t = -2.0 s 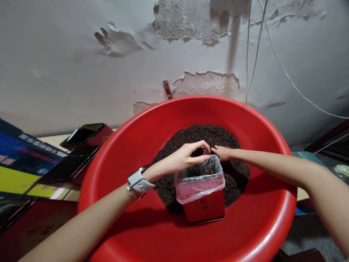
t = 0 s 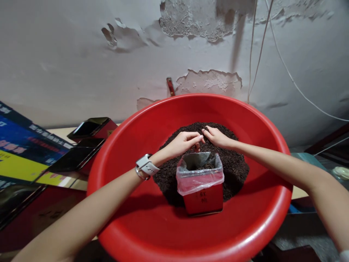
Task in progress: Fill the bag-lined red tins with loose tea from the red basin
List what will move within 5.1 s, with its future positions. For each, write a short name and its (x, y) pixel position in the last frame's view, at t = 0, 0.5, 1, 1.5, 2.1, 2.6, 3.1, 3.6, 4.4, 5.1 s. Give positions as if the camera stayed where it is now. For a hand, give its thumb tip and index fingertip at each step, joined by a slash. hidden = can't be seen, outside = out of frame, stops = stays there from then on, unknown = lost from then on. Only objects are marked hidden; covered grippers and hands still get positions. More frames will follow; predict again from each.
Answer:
left hand: (205, 138)/(203, 145) (206, 155)/(204, 159) (206, 157)/(195, 162) (191, 149)/(197, 148) (186, 142)/(193, 143) (187, 145)/(194, 146) (188, 145)/(194, 146) (187, 142)/(193, 142) (189, 143)/(195, 144) (189, 144)/(194, 145)
right hand: (202, 130)/(203, 135) (201, 125)/(201, 133) (196, 134)/(198, 141) (198, 129)/(201, 134) (204, 129)/(206, 140) unknown

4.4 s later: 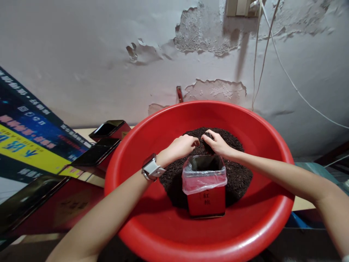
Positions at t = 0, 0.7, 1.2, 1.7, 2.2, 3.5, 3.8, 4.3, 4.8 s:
handful of dark tea leaves: (208, 140) (209, 142) (207, 143) (207, 144) (206, 144) (208, 141) (217, 133) (206, 147) (202, 154)
left hand: (195, 146)/(200, 147) (195, 146)/(199, 148) (195, 147)/(198, 150) (194, 148)/(197, 151) (194, 148)/(196, 151) (187, 136)/(190, 136) stops
right hand: (202, 136)/(204, 139) (202, 137)/(203, 142) (201, 138)/(203, 145) (201, 139)/(203, 145) (199, 142)/(202, 147) (199, 137)/(206, 147) (209, 120)/(214, 132) (198, 140)/(204, 148) (197, 145)/(197, 153)

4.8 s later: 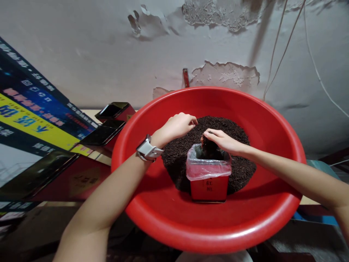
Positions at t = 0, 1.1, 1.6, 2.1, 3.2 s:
left hand: (193, 125)/(197, 126) (195, 128)/(199, 128) (197, 130)/(200, 131) stops
right hand: (203, 133)/(202, 141) (221, 138)/(221, 139) unknown

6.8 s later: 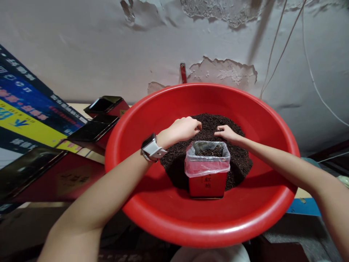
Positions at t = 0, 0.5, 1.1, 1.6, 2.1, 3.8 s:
handful of dark tea leaves: (220, 131) (216, 129) (212, 135) hidden hidden hidden
left hand: (198, 130)/(201, 131) (196, 129)/(198, 130) (196, 130)/(198, 131) (182, 134)/(180, 133) (196, 128)/(186, 124) (219, 136)/(217, 137)
right hand: (213, 135)/(218, 135) (206, 134)/(218, 132) (205, 138)/(207, 143) (211, 116)/(222, 136) (207, 121)/(215, 133) (220, 148)/(221, 139)

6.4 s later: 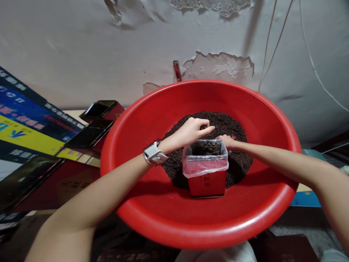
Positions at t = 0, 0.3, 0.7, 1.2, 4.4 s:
handful of dark tea leaves: hidden (217, 125) (210, 126) (208, 133) hidden
left hand: (214, 128)/(204, 135) (211, 120)/(206, 128) (207, 108)/(205, 119) (206, 109)/(205, 120) (209, 114)/(212, 121)
right hand: (215, 145)/(215, 143) (212, 129)/(212, 128) (201, 128)/(202, 128) (199, 130)/(201, 136) (206, 122)/(208, 119)

